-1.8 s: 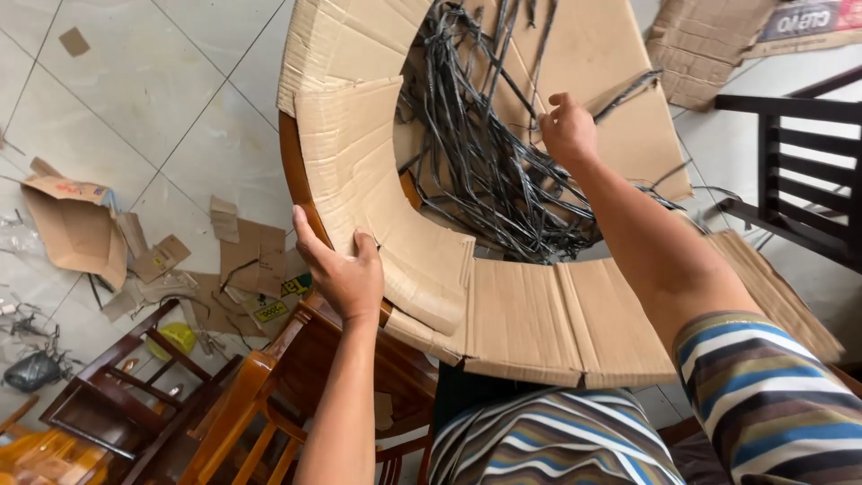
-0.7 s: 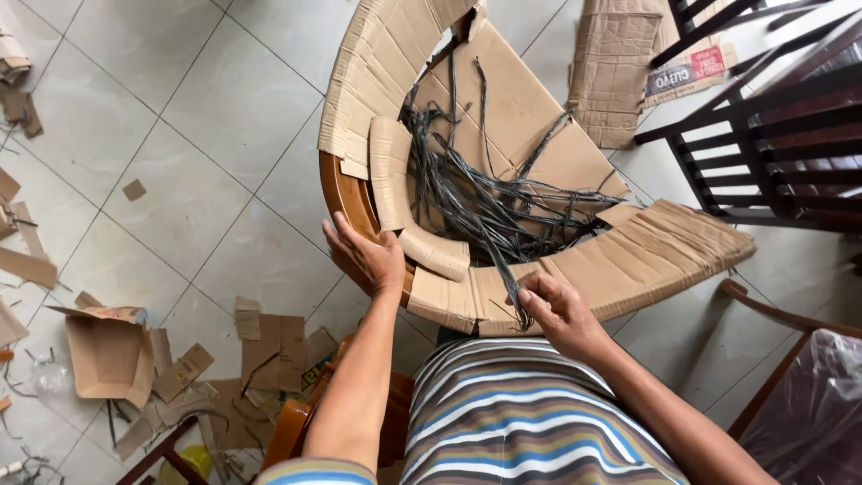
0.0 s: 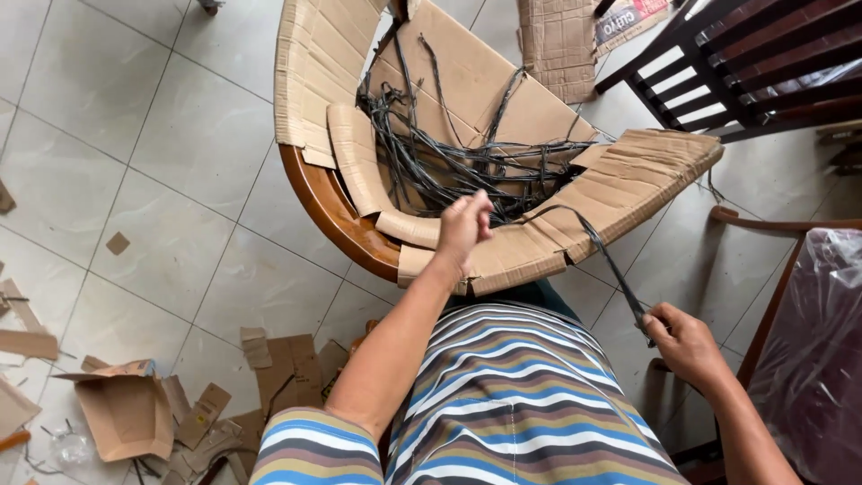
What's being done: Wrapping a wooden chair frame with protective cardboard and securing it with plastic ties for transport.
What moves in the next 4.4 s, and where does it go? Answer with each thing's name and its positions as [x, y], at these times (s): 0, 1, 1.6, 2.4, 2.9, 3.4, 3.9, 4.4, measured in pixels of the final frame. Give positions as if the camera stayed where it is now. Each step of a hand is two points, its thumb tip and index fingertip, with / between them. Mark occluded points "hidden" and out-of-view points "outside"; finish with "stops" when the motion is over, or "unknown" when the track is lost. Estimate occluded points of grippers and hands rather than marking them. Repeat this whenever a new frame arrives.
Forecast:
black plastic tie: [593, 236] [589, 299] [594, 219] [654, 285] [615, 221] [580, 162] [678, 166] [694, 175]
left hand: [483, 195]/[490, 209] [543, 207]/[566, 226] [600, 225]/[614, 218] [576, 187]/[557, 191] [580, 177]/[575, 194] [586, 146]/[587, 153] [687, 135]/[686, 143] [695, 190]/[696, 189]
right hand: [647, 319]/[650, 335] [655, 392]/[652, 390] [596, 278]/[612, 244] [694, 284]/[685, 286] [625, 245]/[619, 256] [633, 237]/[630, 252] [691, 204]/[682, 220] [705, 182]/[701, 196]

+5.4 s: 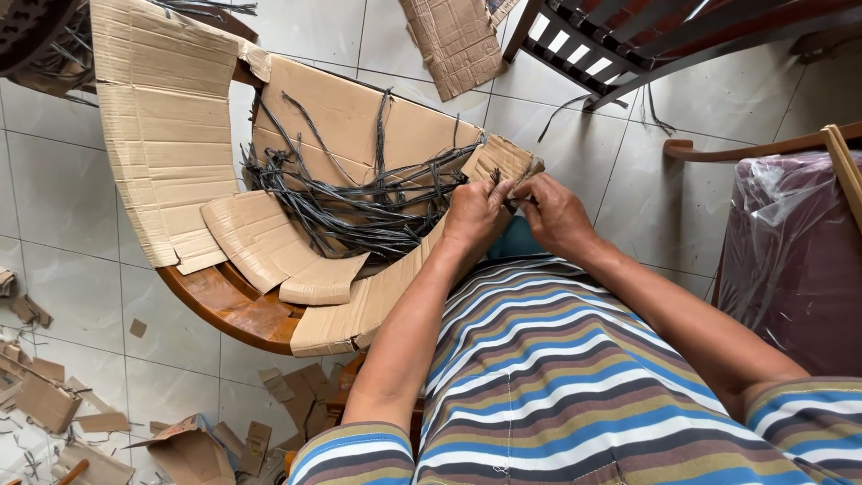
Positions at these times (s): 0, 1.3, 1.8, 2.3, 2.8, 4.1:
black plastic tie: [505, 197] [501, 196] [510, 199] [519, 202] [521, 187] [509, 190]
left hand: [512, 179]/[499, 203] [500, 172]/[498, 165] [512, 206]/[500, 208] [504, 189]/[514, 187] [524, 200]/[523, 193] [511, 204]/[499, 175]
right hand: [519, 201]/[515, 194] [508, 210]/[513, 210] [529, 195]/[531, 197] [546, 204]/[547, 211] [530, 171]/[518, 174] [518, 189]/[514, 188]

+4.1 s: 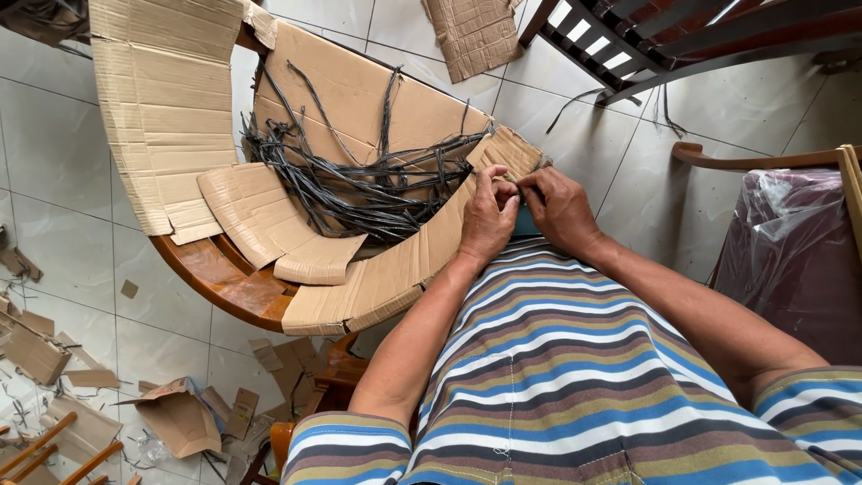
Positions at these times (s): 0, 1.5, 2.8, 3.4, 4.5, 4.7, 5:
left hand: [515, 200]/[505, 170] [514, 198]/[514, 195] [518, 201]/[514, 189] [514, 201]/[513, 189] [387, 284]/[380, 286] [387, 285]/[379, 286] [370, 291]/[369, 293]
right hand: [523, 186]/[520, 185] [522, 193]/[520, 194] [534, 201]/[534, 202] [542, 204]/[540, 206] [422, 240]/[420, 233] [400, 268]/[399, 256] [391, 279]/[394, 270]

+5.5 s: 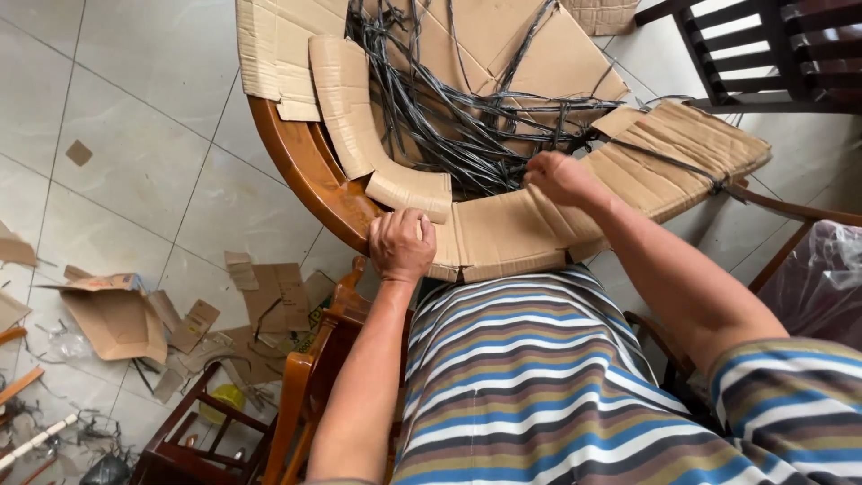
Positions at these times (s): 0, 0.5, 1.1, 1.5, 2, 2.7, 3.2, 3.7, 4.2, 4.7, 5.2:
short curved cardboard piece: [364, 145] [364, 145] [364, 145] [364, 145] [362, 146] [359, 203] [355, 194] [361, 200] [361, 206] [360, 204] [365, 196]
black plastic tie: hidden hidden hidden hidden hidden hidden hidden hidden hidden [489, 86] [410, 211]
left hand: [421, 220]/[420, 218] [415, 211]/[414, 208] [417, 219]/[419, 213] [424, 232]/[425, 222] [362, 176]/[367, 167] [380, 232]/[355, 211] [391, 279]/[408, 232] [392, 276]/[415, 229] [394, 283]/[414, 225] [395, 286]/[412, 233] [391, 286]/[407, 233]
right hand: [527, 178]/[526, 172] [531, 136]/[532, 134] [533, 145]/[535, 117] [498, 145]/[506, 142] [430, 187]/[446, 174] [439, 260]/[441, 252] [410, 284]/[414, 242] [522, 146]/[529, 138] [531, 109]/[532, 85] [523, 95]/[520, 107] [425, 252]/[429, 243]

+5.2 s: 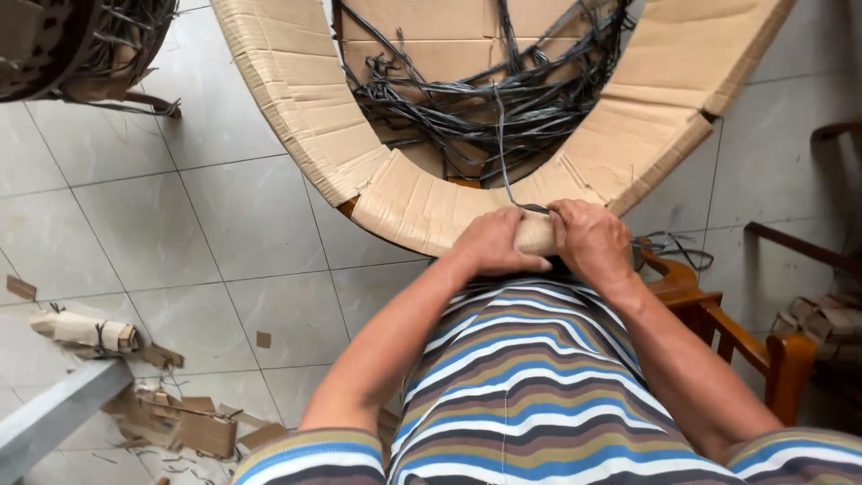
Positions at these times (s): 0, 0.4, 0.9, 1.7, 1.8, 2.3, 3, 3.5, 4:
short curved cardboard piece: [465, 216] [466, 214] [472, 218] [486, 223] [484, 222] [476, 225] [488, 226] [488, 222] [485, 239]
black plastic tie: [512, 195] [519, 226] [520, 243] [495, 242] [493, 241] [479, 245] [444, 239] [473, 246] [494, 235]
left hand: [545, 270]/[523, 217] [505, 218]/[511, 211] [510, 219]/[491, 201] [505, 203]/[491, 195] [506, 202]/[491, 194] [528, 187]/[500, 193] [554, 186]/[520, 188] [531, 204]/[517, 194] [490, 269]/[529, 267]
right hand: [553, 218]/[550, 209] [541, 247]/[534, 232] [544, 277]/[539, 260] [501, 302]/[492, 295] [496, 306]/[485, 300] [502, 300]/[506, 295] [469, 239]/[467, 232] [503, 253]/[493, 253] [490, 250]/[488, 253]

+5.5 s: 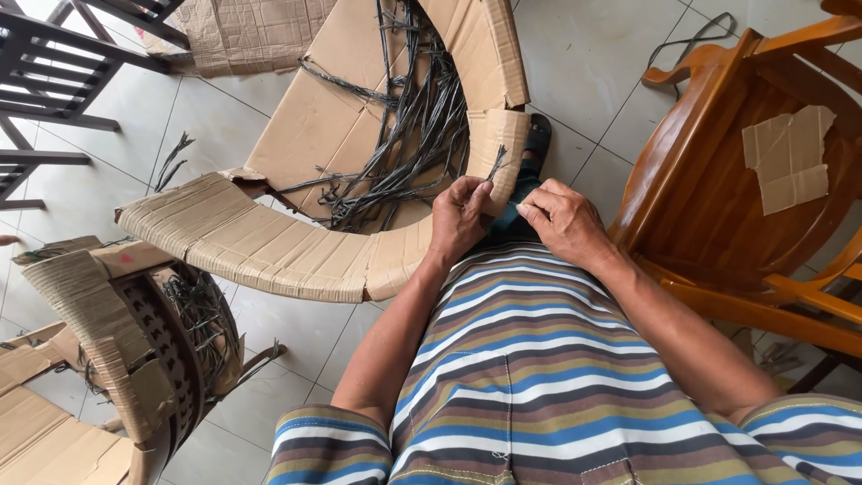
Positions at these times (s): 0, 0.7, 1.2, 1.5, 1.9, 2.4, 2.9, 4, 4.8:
black plastic tie: [493, 172] [482, 167] [489, 172] [494, 176] [497, 186] [511, 181] [500, 186] [511, 184] [500, 177]
left hand: [491, 184]/[493, 190] [479, 177]/[483, 179] [489, 179]/[491, 183] [494, 186]/[495, 188] [493, 191]/[496, 190] [508, 193]/[506, 190] [512, 209]/[512, 208] [512, 192]/[512, 196] [504, 185]/[509, 195]
right hand: [522, 204]/[526, 213] [512, 187]/[517, 198] [488, 230]/[492, 232] [487, 220]/[491, 233] [493, 195]/[493, 209] [539, 188]/[525, 188] [502, 162]/[492, 169] [522, 185]/[522, 196] [540, 172]/[537, 160]

